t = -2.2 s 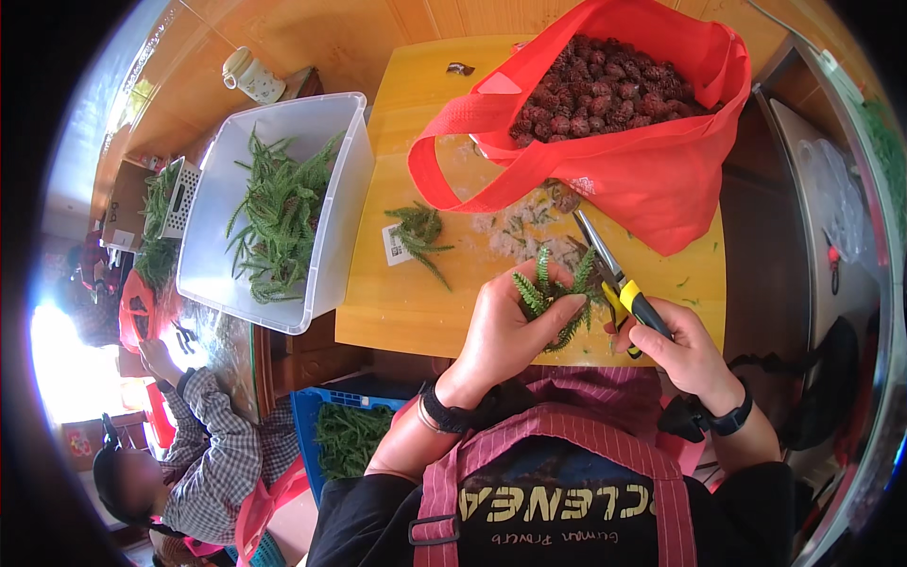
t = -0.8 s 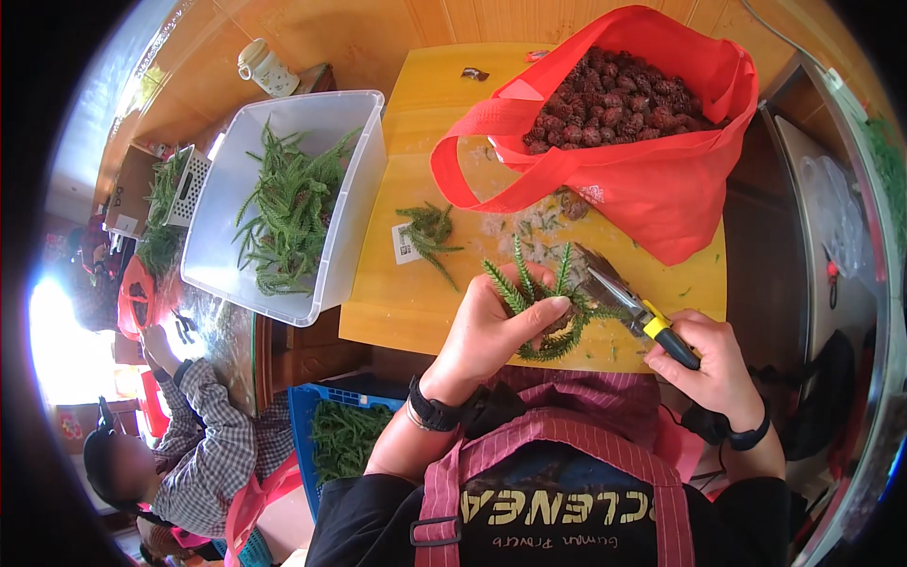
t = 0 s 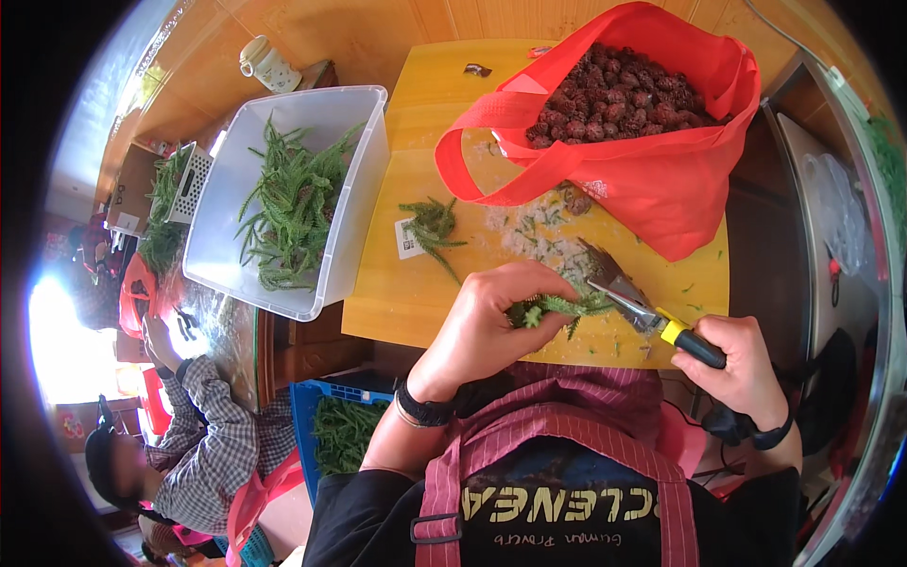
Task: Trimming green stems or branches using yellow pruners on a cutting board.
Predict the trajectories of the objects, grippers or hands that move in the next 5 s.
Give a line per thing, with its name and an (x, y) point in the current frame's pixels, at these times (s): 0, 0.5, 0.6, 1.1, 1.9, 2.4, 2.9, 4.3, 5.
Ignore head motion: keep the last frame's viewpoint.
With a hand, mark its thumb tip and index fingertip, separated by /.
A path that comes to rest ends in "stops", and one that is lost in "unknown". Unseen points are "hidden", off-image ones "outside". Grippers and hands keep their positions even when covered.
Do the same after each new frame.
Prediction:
yellow and black pliers: (663, 326) (666, 324) (664, 320) (667, 326) (670, 371) (665, 389) (664, 391) (648, 312) (651, 311)
green conifer sprig with cone: (550, 308) (550, 308) (549, 309) (550, 316) (561, 340) (550, 346) (547, 350) (541, 316) (549, 312)
left hand: (560, 315)/(562, 295) (564, 311)/(568, 292) (564, 312)/(568, 293) (566, 324)/(566, 299) (572, 348)/(573, 325) (566, 359)/(564, 338) (563, 366)/(562, 347) (551, 318)/(541, 302) (560, 307)/(560, 288)
right hand: (674, 363)/(711, 357) (681, 367)/(685, 351) (679, 363)/(687, 350) (678, 360)/(711, 357) (691, 407)/(686, 403) (730, 415)/(732, 416) (723, 418)/(717, 437) (660, 361)/(686, 332) (658, 362)/(684, 335)

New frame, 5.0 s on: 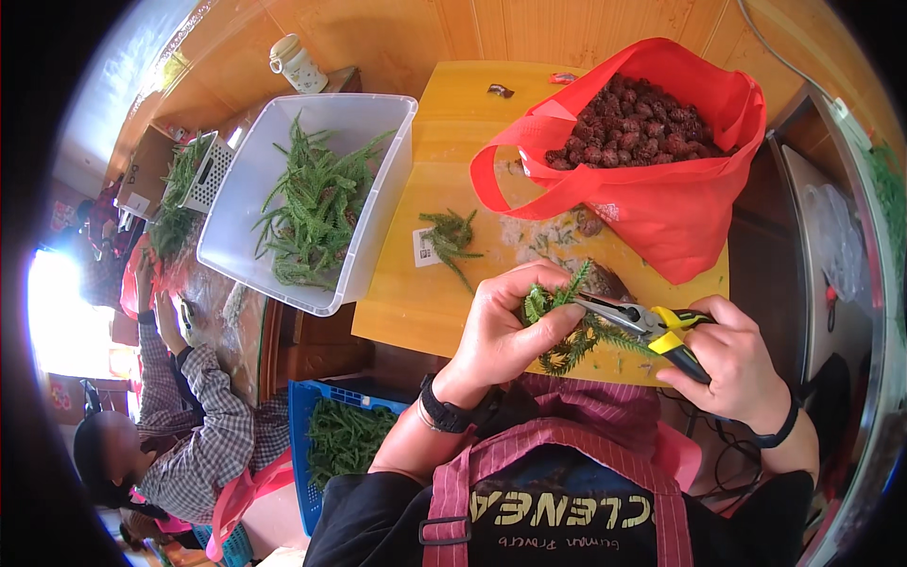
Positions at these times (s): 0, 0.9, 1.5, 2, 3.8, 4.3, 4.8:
left hand: (574, 316)/(575, 298) (584, 295)/(587, 288) (581, 303)/(585, 296) (572, 303)/(577, 292) (575, 310)/(573, 286) (580, 317)/(579, 298) (581, 299)/(582, 285)
right hand: (661, 373)/(685, 349) (667, 385)/(680, 358) (666, 379)/(687, 360) (666, 390)/(688, 370) (671, 382)/(674, 345) (670, 375)/(690, 355) (665, 363)/(695, 350)

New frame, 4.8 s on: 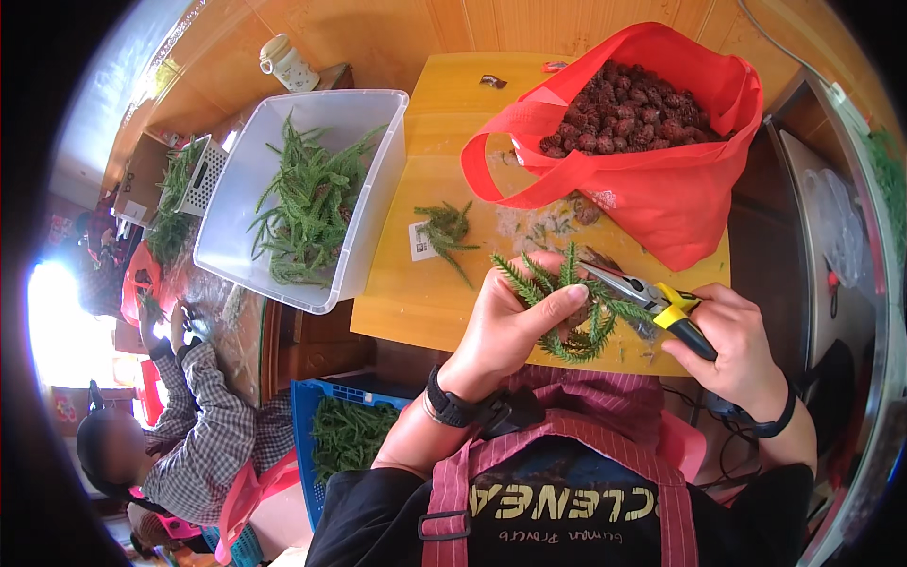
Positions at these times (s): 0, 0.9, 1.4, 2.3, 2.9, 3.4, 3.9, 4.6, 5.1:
yellow and black pliers: (663, 306) (642, 246) (641, 229) (681, 238) (631, 235) (643, 343) (632, 333) (623, 325) (608, 320)
green conifer sprig with cone: (571, 302) (581, 301) (587, 285) (597, 272) (580, 314) (562, 283) (561, 277) (565, 277) (570, 274)
left hand: (579, 288)/(580, 274) (582, 318)/(588, 258) (542, 296)/(561, 243) (561, 304)/(583, 286) (575, 312)/(576, 272) (560, 285)/(554, 270) (552, 284)/(542, 271) (543, 284)/(535, 268) (554, 292)/(547, 278)
right hand: (667, 352)/(698, 338) (622, 321)/(633, 286) (616, 288)/(621, 257) (630, 299)/(660, 304) (607, 311)/(617, 295) (639, 396)/(659, 380) (633, 383)/(654, 374) (622, 379)/(640, 346) (598, 383)/(617, 351)

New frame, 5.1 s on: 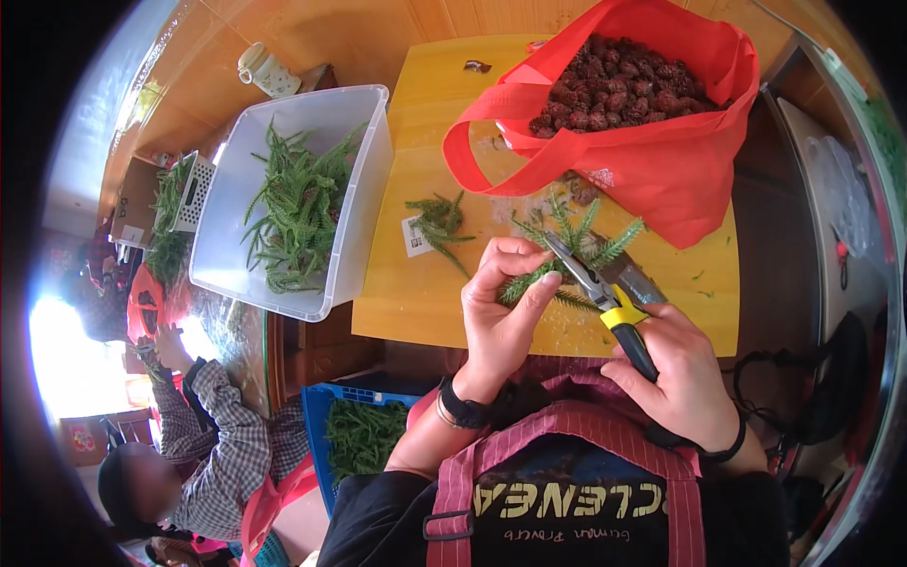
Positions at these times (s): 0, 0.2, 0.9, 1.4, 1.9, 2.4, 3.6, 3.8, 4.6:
yellow and black pliers: (614, 306) (601, 293) (589, 286) (583, 281) (577, 275) (603, 247) (671, 259) stops
green conifer sprig with cone: (570, 261) (568, 264) (559, 266) (554, 277) (549, 282) (541, 285) (244, 240) (196, 217) hidden
left hand: (555, 281)/(546, 267) (557, 284)/(550, 268) (544, 287)/(543, 278) (543, 274)/(543, 270) (537, 273)/(535, 269) (511, 285)/(508, 274) (201, 225)/(209, 214) (193, 213)/(184, 211) (388, 222)/(396, 202)
right hand: (607, 374)/(625, 339) (596, 362)/(619, 327) (592, 340)/(607, 314) (588, 329)/(604, 311) (583, 324)/(607, 318) (617, 295)/(617, 289) (683, 302)/(694, 287) (682, 298)/(693, 284) (687, 295)/(696, 277)

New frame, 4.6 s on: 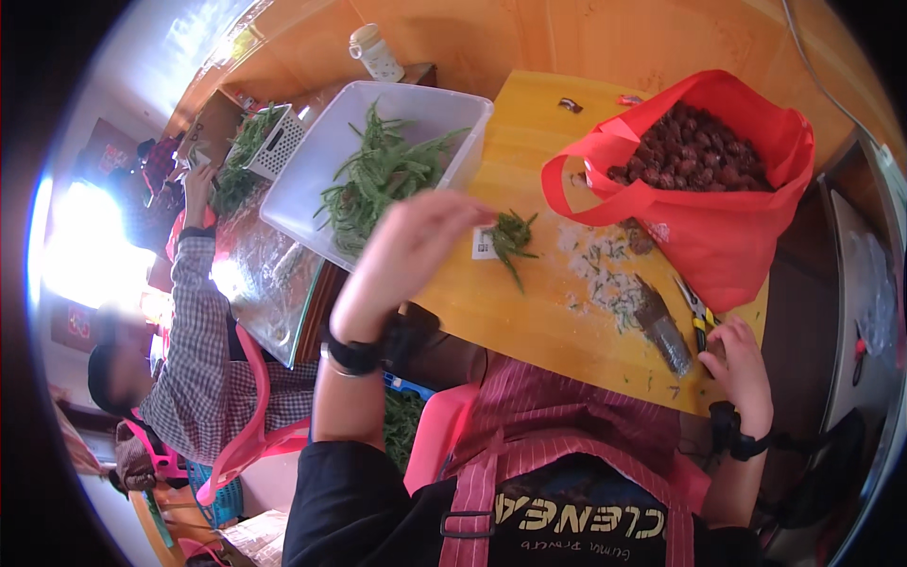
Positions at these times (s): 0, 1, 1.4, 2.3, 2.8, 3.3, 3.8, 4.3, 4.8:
green conifer sprig with long fronds: (510, 235) (594, 296) (595, 311) (607, 321) (611, 322) (617, 327) (612, 325) (612, 319) (607, 309)
left hand: (466, 221)/(476, 206) (566, 300)/(585, 284) (595, 331)/(597, 300) (600, 331)/(595, 307) (594, 327)/(590, 304) (600, 335)/(588, 314) (591, 333)/(585, 293) (593, 343)/(590, 263) (594, 332)/(589, 271)
right hand: (707, 355)/(719, 340) (608, 317)/(618, 259) (622, 323)/(621, 279) (617, 341)/(630, 292) (624, 338)/(636, 303) (633, 339)/(650, 330) (630, 339)/(645, 328) (626, 332)/(645, 321) (659, 314)/(673, 290)

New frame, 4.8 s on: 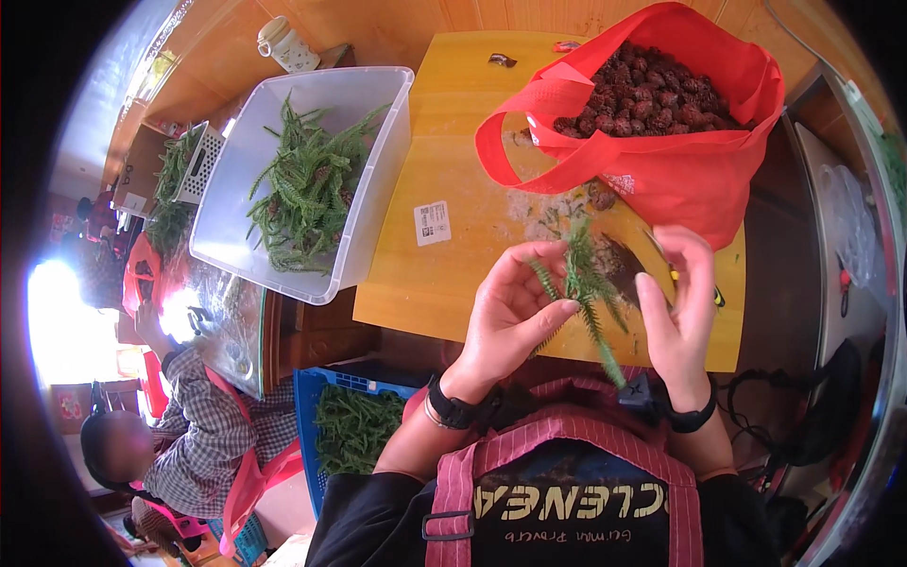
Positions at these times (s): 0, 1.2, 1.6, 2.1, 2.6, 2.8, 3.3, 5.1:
yellow and black pliers: (677, 269) (677, 269) (677, 269) (680, 268) (698, 279) (664, 327) (633, 333) (602, 314)
green conifer sprig with long fronds: (582, 281) (566, 314) (563, 328) (568, 317) (564, 298) (567, 299) (568, 306) (559, 318)
left hand: (572, 308)/(557, 241) (592, 320)/(583, 298) (590, 328)/(581, 315) (561, 288)/(569, 281) (564, 277)/(562, 271) (563, 278)/(558, 269) (572, 293)/(562, 282) (567, 299)/(567, 290)
right hand: (642, 279)/(655, 252) (607, 305)/(612, 293) (613, 295)/(616, 288) (683, 295)/(695, 265) (704, 307)/(707, 301) (670, 359)/(655, 354) (639, 366)/(625, 362) (600, 352)/(594, 356)

